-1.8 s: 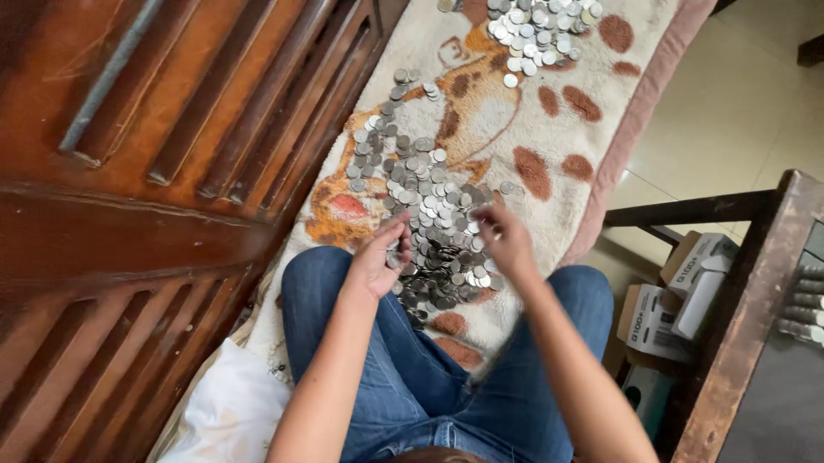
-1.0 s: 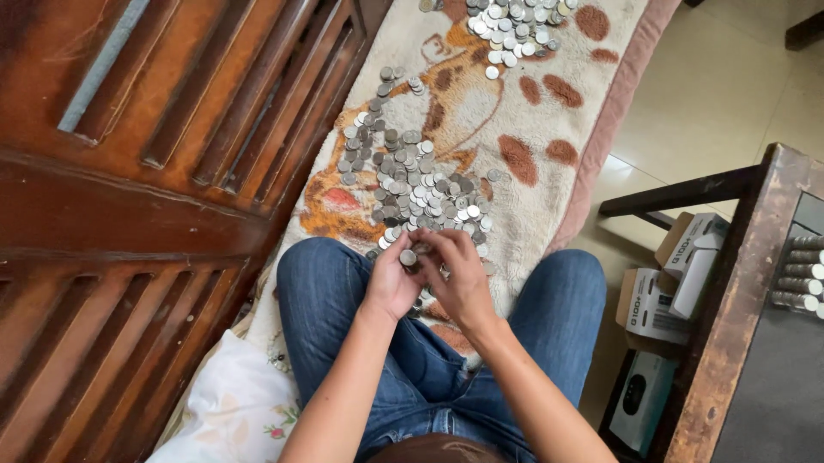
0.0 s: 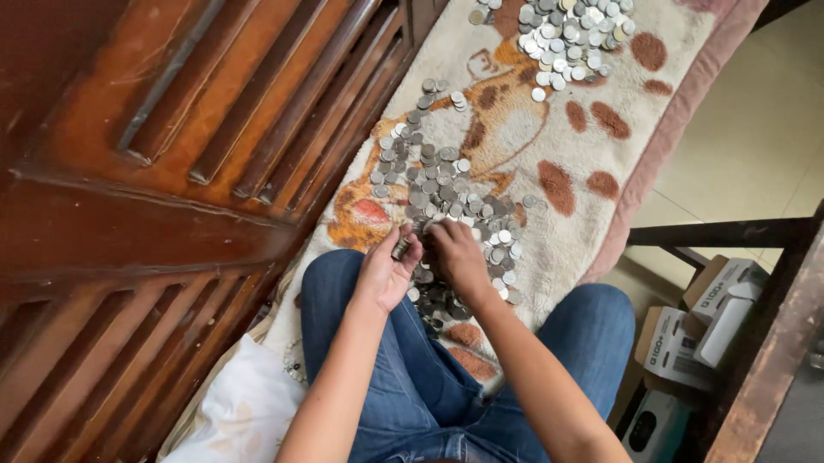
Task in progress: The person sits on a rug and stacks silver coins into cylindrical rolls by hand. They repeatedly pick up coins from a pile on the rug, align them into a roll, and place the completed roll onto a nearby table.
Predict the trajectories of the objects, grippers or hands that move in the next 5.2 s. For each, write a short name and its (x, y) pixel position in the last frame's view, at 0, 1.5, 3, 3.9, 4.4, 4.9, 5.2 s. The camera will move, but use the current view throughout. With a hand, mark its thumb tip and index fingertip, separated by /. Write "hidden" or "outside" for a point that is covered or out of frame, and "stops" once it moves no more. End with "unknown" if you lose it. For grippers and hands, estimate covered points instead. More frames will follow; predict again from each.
stack of silver coins: (400, 250) (421, 254) (448, 255) (456, 254) (459, 254) stops
left hand: (396, 225)/(409, 226) (430, 239)/(430, 230) (436, 224)/(466, 232) (443, 225)/(476, 231) stops
right hand: (438, 240)/(426, 227) (451, 177)/(453, 157) (466, 253)/(473, 232) (456, 263)/(478, 231) stops

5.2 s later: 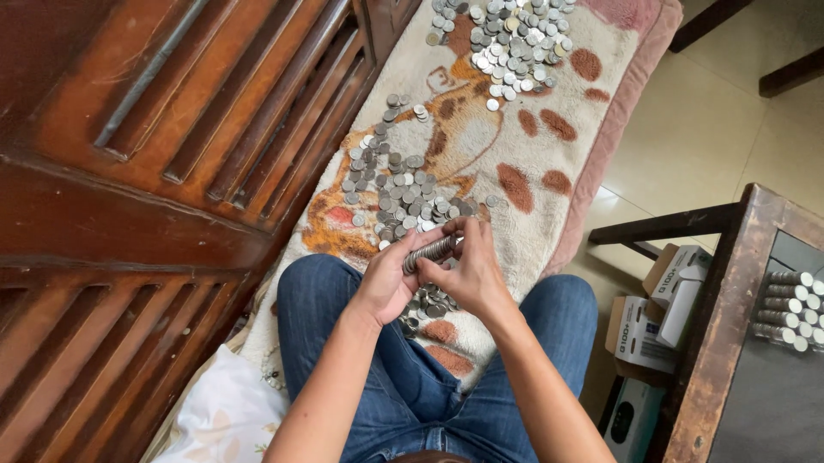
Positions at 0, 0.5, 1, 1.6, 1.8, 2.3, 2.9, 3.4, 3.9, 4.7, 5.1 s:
stack of silver coins: (431, 252) (433, 253) (427, 253) (413, 256) (427, 257) (528, 294) (796, 391) (798, 353) (787, 363) (811, 344) hidden
left hand: (413, 227)/(444, 228) (413, 227)/(449, 229) (410, 230)/(441, 230) (413, 240)/(424, 234) (424, 236)/(435, 231) (529, 274)/(521, 257) (467, 282)/(475, 264) (404, 292)/(410, 276) (396, 294)/(403, 282) (393, 267)/(400, 245) (394, 191)/(396, 166)
right hand: (420, 263)/(449, 228) (422, 266)/(450, 228) (408, 271)/(439, 231) (485, 201)/(482, 195) (450, 242)/(449, 232) (522, 295)/(531, 263) (778, 383)/(789, 373) (792, 359)/(790, 348) (768, 370)/(789, 367) (801, 345)/(817, 330) (465, 215)/(472, 191)

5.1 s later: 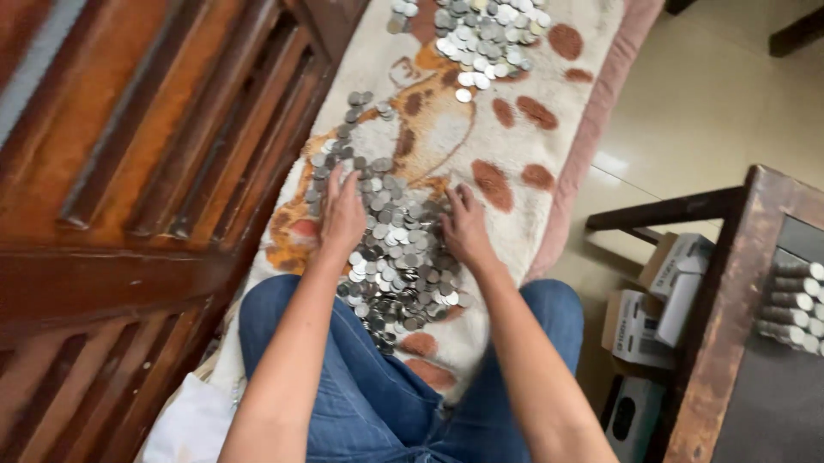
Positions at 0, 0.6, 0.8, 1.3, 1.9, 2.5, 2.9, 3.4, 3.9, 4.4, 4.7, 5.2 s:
stack of silver coins: hidden hidden (358, 212) (351, 251) (366, 270) (377, 296) (382, 281) (388, 302) (410, 312) (412, 323) (396, 340) (326, 309)
left hand: (357, 200)/(357, 173) (392, 224)/(380, 207) (372, 207)/(381, 207) (346, 223)/(348, 234) (362, 240)/(370, 245) (379, 271)/(390, 266) (378, 263)/(385, 261) (385, 274)/(397, 261) (401, 292)/(422, 273) (407, 305)/(430, 288) (392, 324)/(409, 310) (317, 295)/(330, 292)
right hand: (436, 220)/(443, 193) (405, 272)/(393, 257) (425, 266)/(422, 249) (457, 256)/(445, 252) (443, 252)/(438, 249) (391, 191)/(400, 199) (482, 117)/(483, 124) (411, 286)/(392, 262) (420, 318)/(431, 274) (410, 341)/(414, 338) (410, 338)/(410, 324) (403, 244)/(401, 226)

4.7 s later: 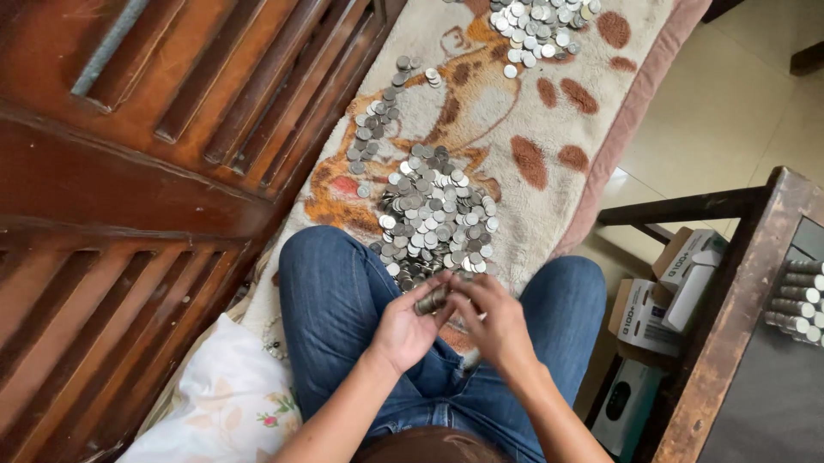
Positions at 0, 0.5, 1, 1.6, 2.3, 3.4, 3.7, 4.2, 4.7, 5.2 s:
stack of silver coins: (434, 298) (364, 265) (400, 255) (362, 214) (412, 238) (447, 237) (448, 237) (451, 237) stops
left hand: (430, 284)/(447, 272) (356, 250)/(369, 249) (399, 238)/(410, 229) (355, 196)/(369, 187) (406, 219)/(426, 207) (436, 209)/(458, 219) (438, 211)/(459, 221) (443, 211)/(460, 221) stops
right hand: (450, 296)/(450, 283) (436, 214)/(436, 196) (459, 222)/(457, 204) (441, 230)/(436, 212) (436, 226)/(434, 208) (460, 240)/(461, 214) (462, 239)/(462, 214) (459, 241)/(465, 216) stops

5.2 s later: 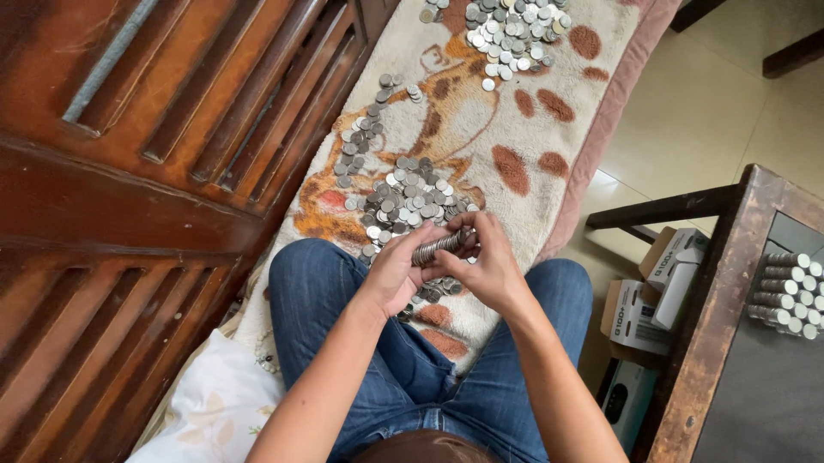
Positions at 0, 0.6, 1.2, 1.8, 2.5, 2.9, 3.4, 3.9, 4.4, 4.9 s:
stack of silver coins: (440, 247) (441, 246) (441, 246) (441, 244) (442, 244) (455, 245) (608, 292) outside (804, 347) (799, 354)
handful of silver coins: hidden hidden hidden hidden hidden hidden (437, 251) (425, 250) (409, 260) (386, 261)
left hand: (432, 222)/(451, 231) (430, 220)/(448, 230) (430, 219)/(452, 230) (431, 213)/(455, 226) (432, 223)/(453, 225) (449, 243)/(456, 221) (447, 236)/(466, 215) (435, 236)/(449, 222) (417, 246)/(429, 234) (391, 244)/(409, 234)
right hand: (439, 254)/(454, 224) (432, 257)/(453, 226) (429, 255)/(453, 225) (429, 257)/(455, 224) (429, 258)/(455, 214) (449, 255)/(463, 218) (612, 296)/(607, 272) (804, 370)/(812, 364) (786, 349)/(790, 345) (769, 354)/(777, 347)

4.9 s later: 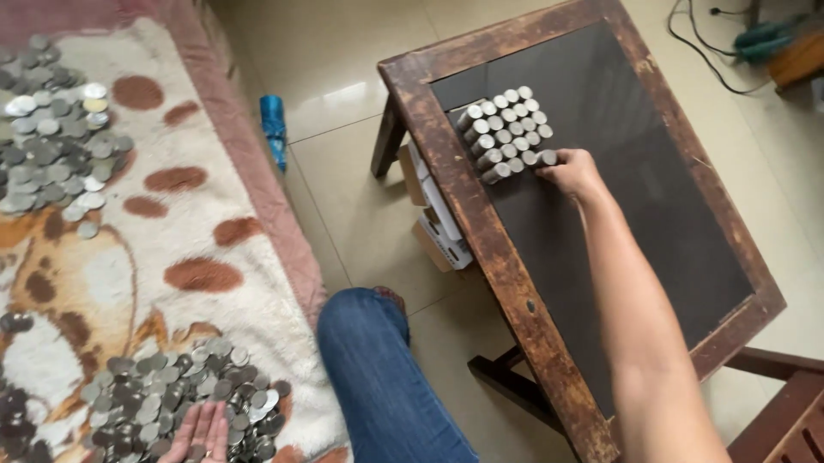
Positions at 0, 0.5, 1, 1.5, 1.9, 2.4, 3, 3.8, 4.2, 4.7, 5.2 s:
handful of silver coins: (197, 453) hidden hidden hidden hidden outside outside (198, 454) (181, 451) (177, 461) outside
left hand: (185, 434)/(195, 401) (188, 420)/(196, 397) (187, 400)/(207, 377) (186, 427)/(201, 394) (190, 393)/(197, 375) outside/(160, 440) (165, 458)/(171, 442) (173, 436)/(186, 419) (171, 426)/(180, 412) (168, 427)/(181, 411) (142, 449)/(140, 429)
right hand: (536, 174)/(536, 162) (534, 169)/(525, 155) (534, 164)/(533, 145) (497, 207)/(488, 197) (495, 203)/(491, 188) (321, 314)/(305, 315) (253, 349)/(251, 335) (191, 376)/(198, 358) outside/(150, 452) (161, 457)/(146, 459) outside

